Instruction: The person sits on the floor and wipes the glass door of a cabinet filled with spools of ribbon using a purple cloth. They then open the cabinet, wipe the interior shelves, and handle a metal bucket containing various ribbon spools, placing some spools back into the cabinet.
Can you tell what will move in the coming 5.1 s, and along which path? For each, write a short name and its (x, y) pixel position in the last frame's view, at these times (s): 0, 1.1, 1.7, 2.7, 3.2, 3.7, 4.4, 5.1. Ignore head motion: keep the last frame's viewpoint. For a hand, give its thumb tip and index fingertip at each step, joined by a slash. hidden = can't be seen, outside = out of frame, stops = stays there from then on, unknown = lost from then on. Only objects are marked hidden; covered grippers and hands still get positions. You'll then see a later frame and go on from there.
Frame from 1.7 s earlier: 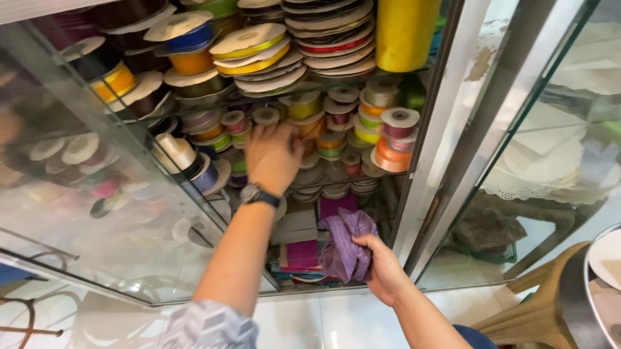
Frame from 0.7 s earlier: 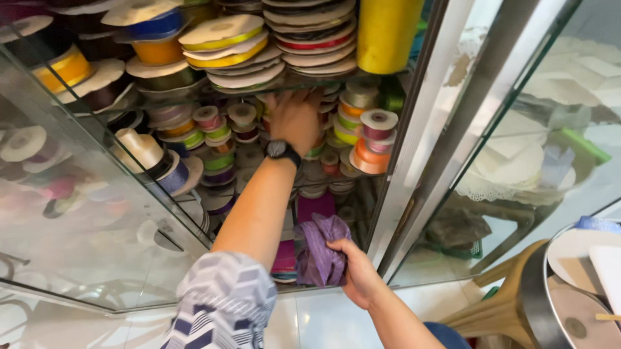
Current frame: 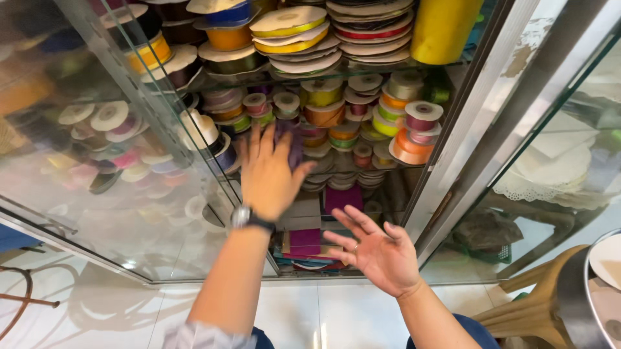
purple cloth: (287, 143) (350, 140) (343, 170) (314, 231) (338, 282) (349, 245) (321, 258) (350, 231)
left hand: (311, 164)/(298, 146) (375, 158)/(378, 156) (340, 163)/(327, 159) (284, 207)/(299, 208) (310, 227)/(319, 218) (310, 259)/(306, 231) (331, 252)/(333, 243) (349, 272)/(340, 223)
right hand: (385, 230)/(346, 214) (389, 227)/(373, 218) (386, 226)/(375, 217) (361, 243)/(358, 233) (351, 281)/(344, 259) (386, 222)/(361, 220) (335, 291)/(336, 251) (349, 251)/(358, 233)

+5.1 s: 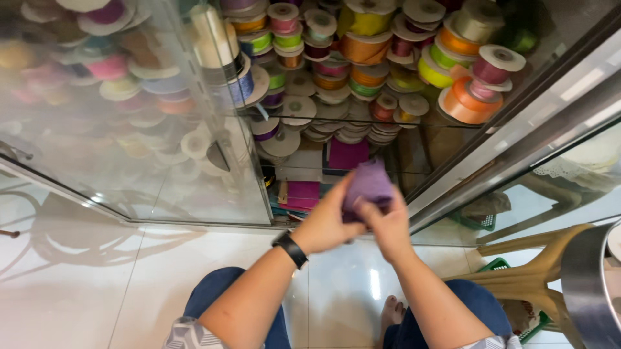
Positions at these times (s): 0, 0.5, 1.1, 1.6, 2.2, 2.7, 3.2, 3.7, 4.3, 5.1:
purple cloth: (369, 189) (363, 152) (368, 189) (305, 171) (321, 182) (371, 165) (373, 176) (310, 179) (318, 186) (358, 171)
left hand: (369, 232)/(360, 179) (328, 231)/(330, 205) (308, 242)/(313, 225) (324, 243)/(325, 217) (303, 202)/(308, 181) (303, 199)/(309, 183) (298, 199)/(305, 183) (307, 199)/(312, 188) (297, 182)/(302, 171) (280, 182)/(287, 172)
right hand: (362, 209)/(372, 191) (354, 165)/(362, 162) (367, 193)/(379, 178) (316, 195)/(315, 175) (331, 204)/(322, 199) (346, 185)/(349, 190) (370, 181)/(380, 174) (322, 202)/(315, 197) (328, 207)/(318, 201) (357, 184)/(353, 181)

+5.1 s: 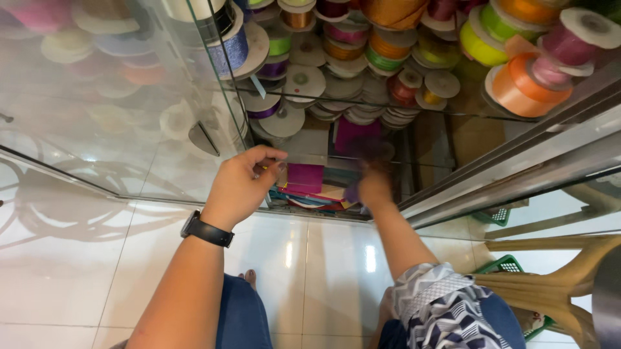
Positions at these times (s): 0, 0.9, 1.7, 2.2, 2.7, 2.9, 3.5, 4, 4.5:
purple cloth: (367, 158) (358, 157) (372, 156) (311, 211) (334, 151) (300, 121) (289, 127) (406, 150) (314, 229)
left hand: (278, 174)/(286, 162) (278, 233)/(277, 216) (284, 226)/(283, 208) (302, 221)/(300, 196) (317, 195)/(344, 161) (342, 152)/(322, 130) (331, 149)/(317, 122) (427, 187)/(445, 171) (292, 228)/(319, 217)
right hand: (365, 173)/(360, 168) (359, 177)/(353, 162) (370, 179)/(365, 168) (313, 205)/(310, 189) (382, 204)/(365, 192) (367, 243)/(353, 223) (364, 276)/(353, 246) (360, 288)/(358, 281) (352, 267)/(346, 236)

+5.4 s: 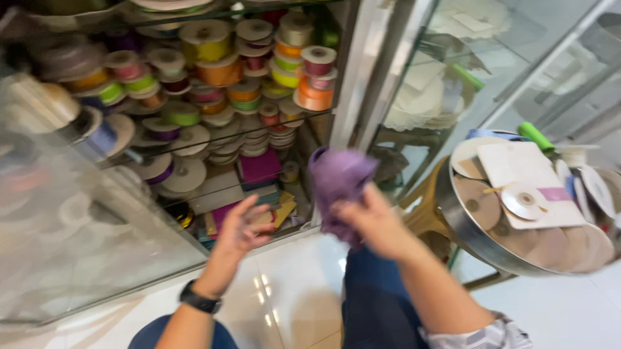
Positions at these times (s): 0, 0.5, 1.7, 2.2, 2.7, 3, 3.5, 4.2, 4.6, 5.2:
purple cloth: (340, 189) (208, 236) (369, 221) (389, 250) outside outside outside (228, 348) (232, 347) outside
round metal tin of ribbon spools: (524, 206) (524, 206) (526, 228) (528, 228) (382, 276) (265, 304) (263, 310) (256, 276) (256, 279) (236, 284)
cream envelope with pink ribbon band: (524, 179) (524, 179) (523, 211) (510, 255) (372, 314) (266, 343) (270, 329) (270, 331) (273, 333) (267, 334)
small white ribbon spool: (574, 155) hidden (561, 167) (555, 150) (369, 163) (248, 201) (271, 237) (272, 241) (272, 243) (263, 247)
left hand: (254, 239)/(254, 205) (201, 227)/(200, 213) (388, 195)/(374, 204) (431, 231)/(414, 201) (277, 332)/(278, 274) outside/(203, 318) (215, 336)/(226, 322) (226, 326)/(219, 300) (231, 319)/(219, 307) (232, 306)/(226, 310)
right hand: (341, 213)/(343, 196) (510, 276)/(488, 286) (543, 302)/(537, 285) (547, 338)/(543, 295) unknown

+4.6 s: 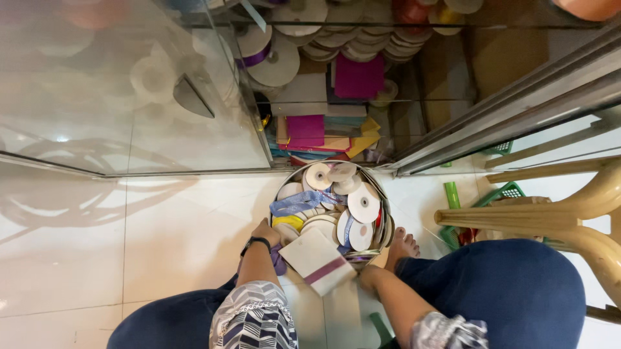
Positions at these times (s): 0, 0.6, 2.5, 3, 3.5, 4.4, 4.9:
purple cloth: (277, 260) (238, 263) (251, 175) (260, 179) (288, 172) (373, 69) (282, 70)
round metal tin of ribbon spools: (330, 219) (356, 261) stops
left hand: (282, 237)/(269, 218) (293, 234)/(282, 231) (247, 140)/(248, 131) (261, 144)/(260, 134) (287, 139)/(285, 127) (395, 85)/(388, 80) (298, 91)/(299, 77)
right hand: (357, 277)/(365, 269) outside/(432, 335) unknown

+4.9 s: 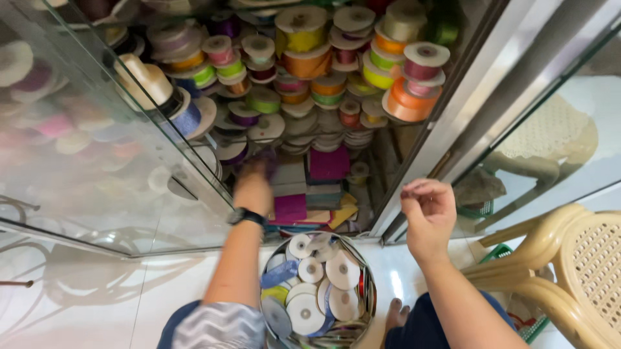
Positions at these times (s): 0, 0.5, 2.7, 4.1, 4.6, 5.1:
purple cloth: (259, 163) (367, 205) hidden (554, 340) stops
small white ribbon spool: (323, 247) hidden hidden (316, 222) (300, 223) (297, 217)
left hand: (272, 176)/(273, 166) (366, 222)/(372, 219) (317, 248)/(323, 243) (309, 235)/(307, 208) (287, 236)/(288, 209) (288, 226)/(277, 217)
right hand: (404, 199)/(418, 199) (395, 207)/(407, 210) (561, 262)/(559, 266) (331, 216)/(322, 211) (324, 223)/(318, 215) (310, 241)/(305, 235)

